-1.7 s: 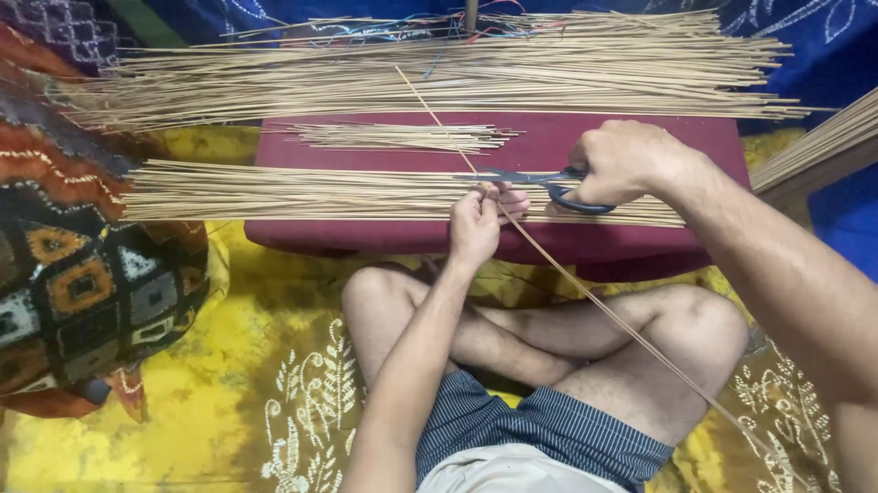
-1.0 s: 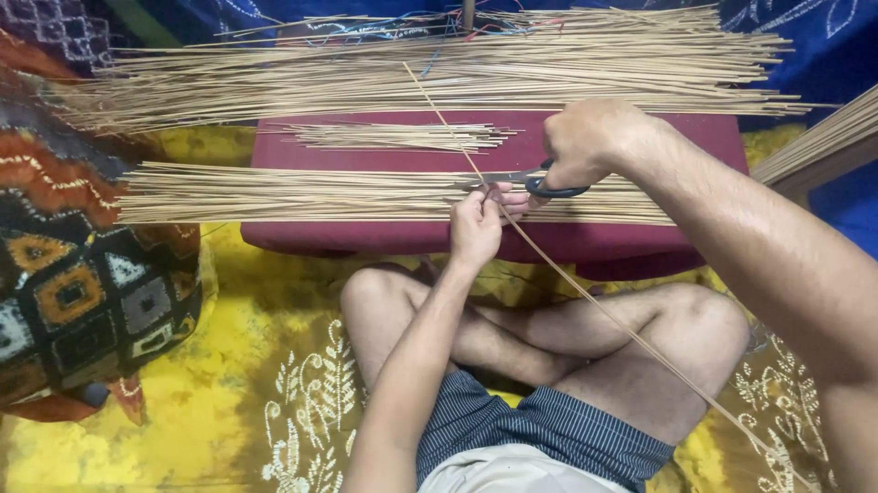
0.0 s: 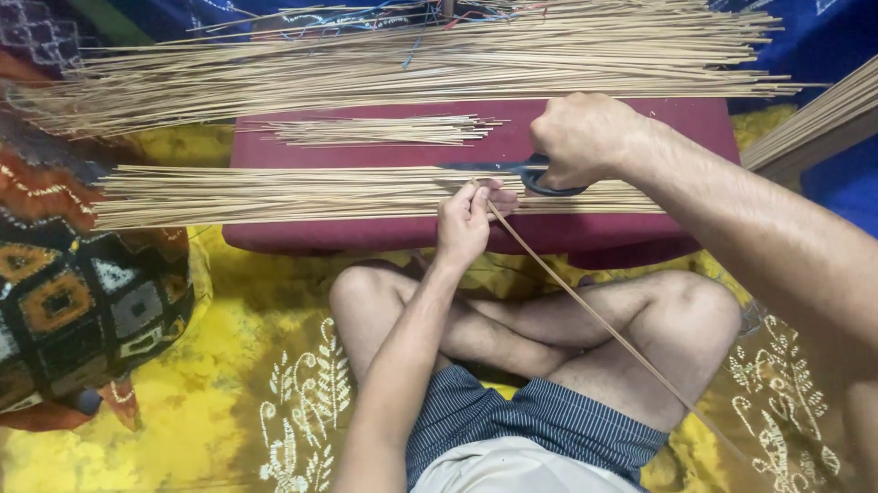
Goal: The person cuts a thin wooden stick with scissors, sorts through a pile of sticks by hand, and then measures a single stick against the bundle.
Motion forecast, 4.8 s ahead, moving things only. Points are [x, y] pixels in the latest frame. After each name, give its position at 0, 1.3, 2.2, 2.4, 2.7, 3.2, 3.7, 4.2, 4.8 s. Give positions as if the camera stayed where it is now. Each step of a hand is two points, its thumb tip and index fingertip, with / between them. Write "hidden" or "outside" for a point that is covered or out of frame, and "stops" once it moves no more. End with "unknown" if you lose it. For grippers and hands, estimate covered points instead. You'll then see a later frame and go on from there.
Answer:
black-handled scissors: [519, 168] [561, 119] stops
long thin wooden stick: [604, 322] [607, 278] [696, 232] [666, 220] [619, 200] [494, 207] [414, 210] [431, 182] hidden
left hand: [481, 188]/[500, 183] [439, 175]/[456, 165] [498, 216]/[499, 215] [463, 212]/[461, 212] [433, 210]/[427, 209] [447, 202]/[447, 202] [480, 194]/[484, 194] [527, 165]/[526, 168] [522, 171]/[526, 161]
right hand: [546, 184]/[560, 159] [527, 226]/[520, 232] [543, 224]/[526, 215] [575, 215]/[558, 210] [615, 204]/[608, 202] [616, 204]/[615, 198] [627, 190]/[626, 191] [693, 170]/[699, 159] [691, 170]/[697, 153]

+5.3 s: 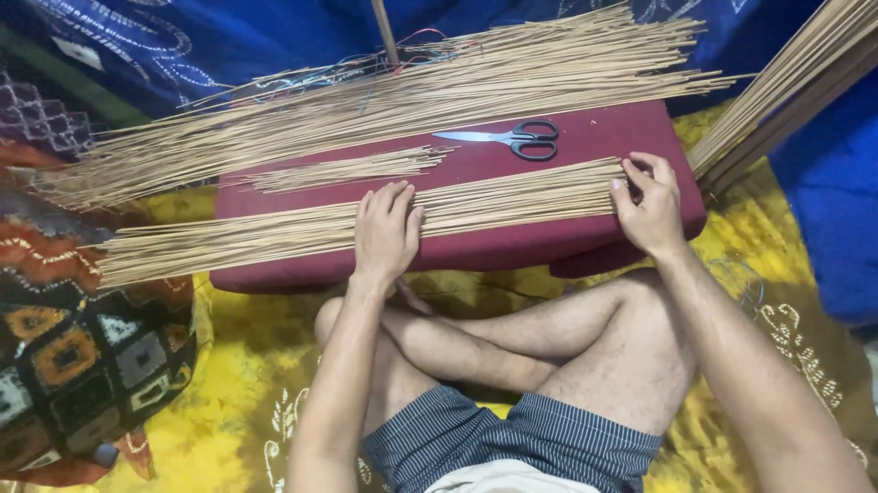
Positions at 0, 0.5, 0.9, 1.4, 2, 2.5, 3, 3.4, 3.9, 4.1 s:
long thin wooden stick: hidden hidden hidden hidden [367, 145] [408, 204] [337, 234] [333, 231] [328, 209] [328, 206]
left hand: [422, 208]/[413, 188] [364, 203]/[360, 189] [341, 207]/[339, 195] [339, 205]/[338, 195] [340, 206]/[343, 201] [434, 199]/[436, 187] [416, 219]/[412, 196] [463, 210]/[460, 208] [443, 182]/[442, 184] [445, 180]/[442, 180]
right hand: [612, 185]/[623, 162] [624, 173]/[630, 156] [467, 159]/[467, 152] [414, 131]/[414, 128] [468, 139]/[463, 133] [459, 194]/[462, 194] [536, 194]/[538, 192] [527, 206]/[522, 194] [634, 171]/[625, 157] [633, 168]/[628, 160]

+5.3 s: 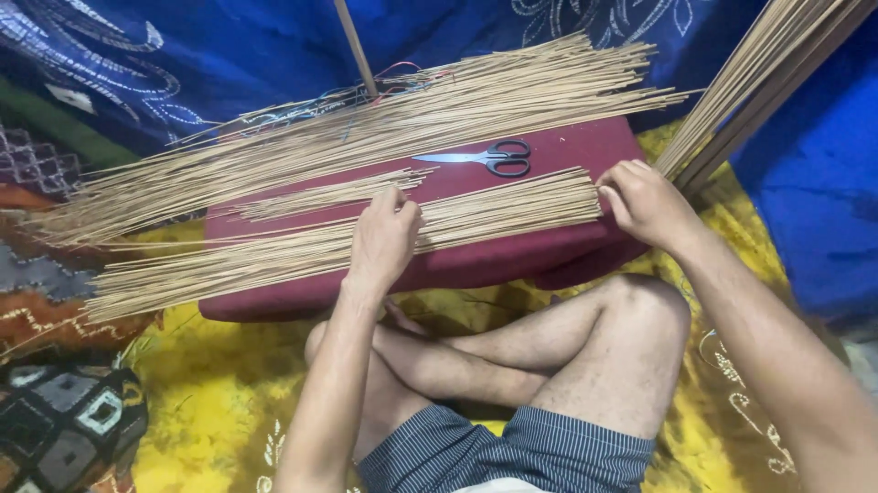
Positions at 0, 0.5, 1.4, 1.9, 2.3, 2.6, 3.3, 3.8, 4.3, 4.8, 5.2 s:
long thin wooden stick: [302, 248] [296, 269] [325, 286] [330, 289] [326, 292] [350, 289] [370, 264] [447, 255] [543, 264] [542, 277] [461, 280]
left hand: [418, 221]/[413, 218] [414, 237]/[415, 244] [425, 252]/[427, 269] [433, 258]/[436, 272] [440, 255]/[440, 273] [466, 266]/[461, 277] [415, 264]/[417, 267] [427, 264]/[423, 262] [441, 268]/[441, 268] [428, 270]/[430, 277] [398, 269]/[394, 267]
right hand: [606, 193]/[606, 189] [617, 180]/[627, 170] [616, 192]/[634, 168] [622, 195]/[637, 176] [628, 190]/[660, 169] [500, 263]/[490, 247] [510, 260]/[508, 256] [518, 254]/[515, 253] [487, 268]/[489, 267] [463, 277]/[458, 273] [469, 284]/[463, 286]

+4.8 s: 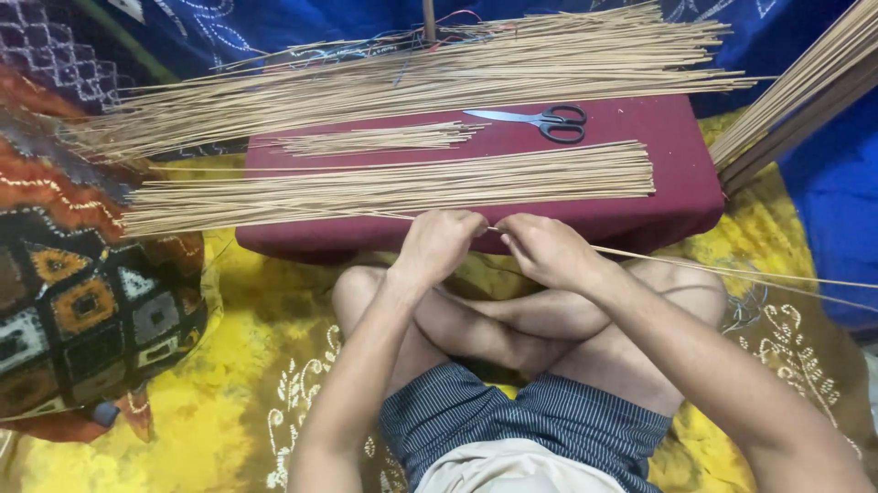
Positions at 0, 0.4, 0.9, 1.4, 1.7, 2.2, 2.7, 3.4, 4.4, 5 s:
black-handled scissors: [538, 120] [538, 120] [538, 120] [538, 120] [538, 120] [538, 120] [540, 118] [513, 139] [475, 151] [474, 153]
long thin wooden stick: [590, 248] [507, 240] [510, 242] [502, 218] [493, 219] [491, 212] [477, 202] [498, 220] stops
left hand: [473, 227]/[473, 235] [444, 221]/[441, 219] [446, 227]/[448, 233] [431, 186]/[421, 197] [435, 172]/[459, 152] [436, 168]/[454, 160] [447, 170]/[466, 162] [450, 170]/[468, 163] [458, 174]/[477, 167] [462, 172]/[479, 170]
right hand: [508, 238]/[501, 234] [515, 245]/[508, 247] [492, 238]/[482, 238] [517, 224]/[510, 232] [510, 226]/[502, 227] [511, 224]/[502, 226] [569, 131]/[567, 117] [519, 170]/[566, 153] [510, 148]/[515, 140] [501, 145]/[528, 138]

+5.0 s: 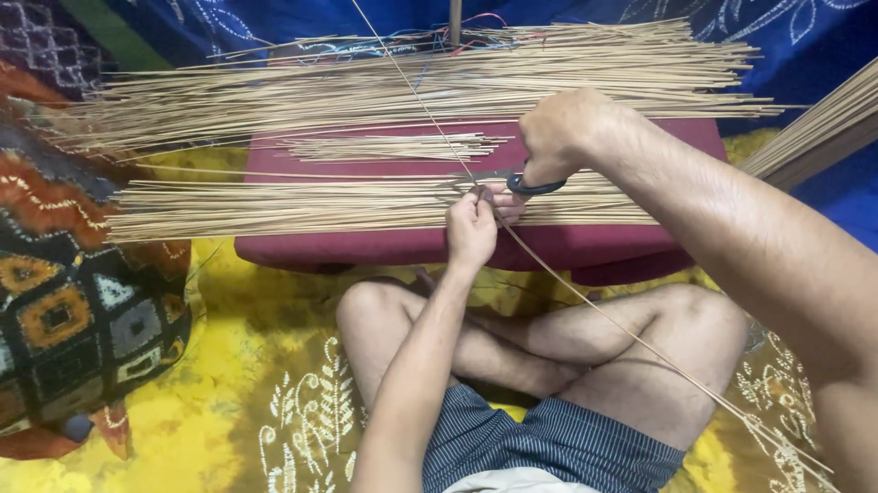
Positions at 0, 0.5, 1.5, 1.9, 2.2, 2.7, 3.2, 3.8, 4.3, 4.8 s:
black-handled scissors: [508, 178] [510, 175] [541, 124] [571, 141] stops
long thin wooden stick: [523, 245] [524, 248] [621, 331] [614, 327] [615, 324] [598, 269] [689, 260] [641, 225] [587, 234] [504, 214]
left hand: [486, 193]/[503, 192] [486, 192]/[499, 190] [483, 195]/[497, 189] [473, 195]/[491, 188] [466, 192]/[485, 185] [351, 169]/[368, 155] [499, 243]/[501, 227] [458, 231]/[456, 232] [519, 237]/[526, 234] [467, 222]/[469, 217]
right hand: [538, 172]/[565, 165] [536, 176]/[563, 167] [568, 146]/[580, 126] [603, 150]/[603, 138] [535, 224]/[531, 222] [577, 259]/[577, 280] [558, 248]/[546, 249] [607, 235]/[603, 231] [582, 244]/[574, 237] [617, 218]/[613, 216]

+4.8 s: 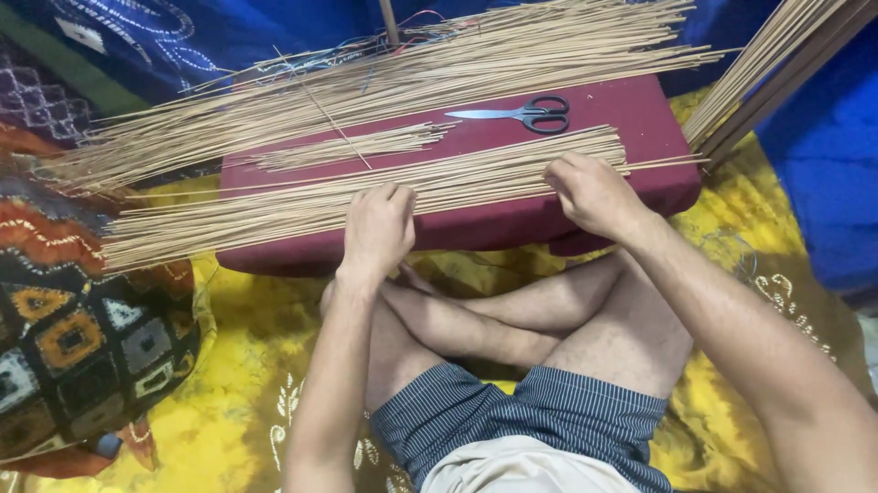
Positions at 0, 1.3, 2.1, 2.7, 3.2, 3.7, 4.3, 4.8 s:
long thin wooden stick: [446, 193] [368, 195] hidden hidden hidden hidden hidden hidden
short thin wooden stick: [324, 111] [324, 111] [324, 111] [324, 111] [324, 111] [315, 105] [350, 144] hidden
left hand: [411, 204]/[413, 199] [451, 174]/[458, 170] [454, 176]/[447, 151] [443, 176]/[435, 155] [336, 164]/[335, 158] [336, 169]/[337, 166] stops
right hand: [555, 183]/[552, 182] [629, 142]/[634, 131] [622, 187]/[627, 130] [618, 187]/[625, 132] [541, 136]/[545, 126] [364, 165]/[379, 166] [423, 131]/[423, 123] [419, 111]/[424, 110]

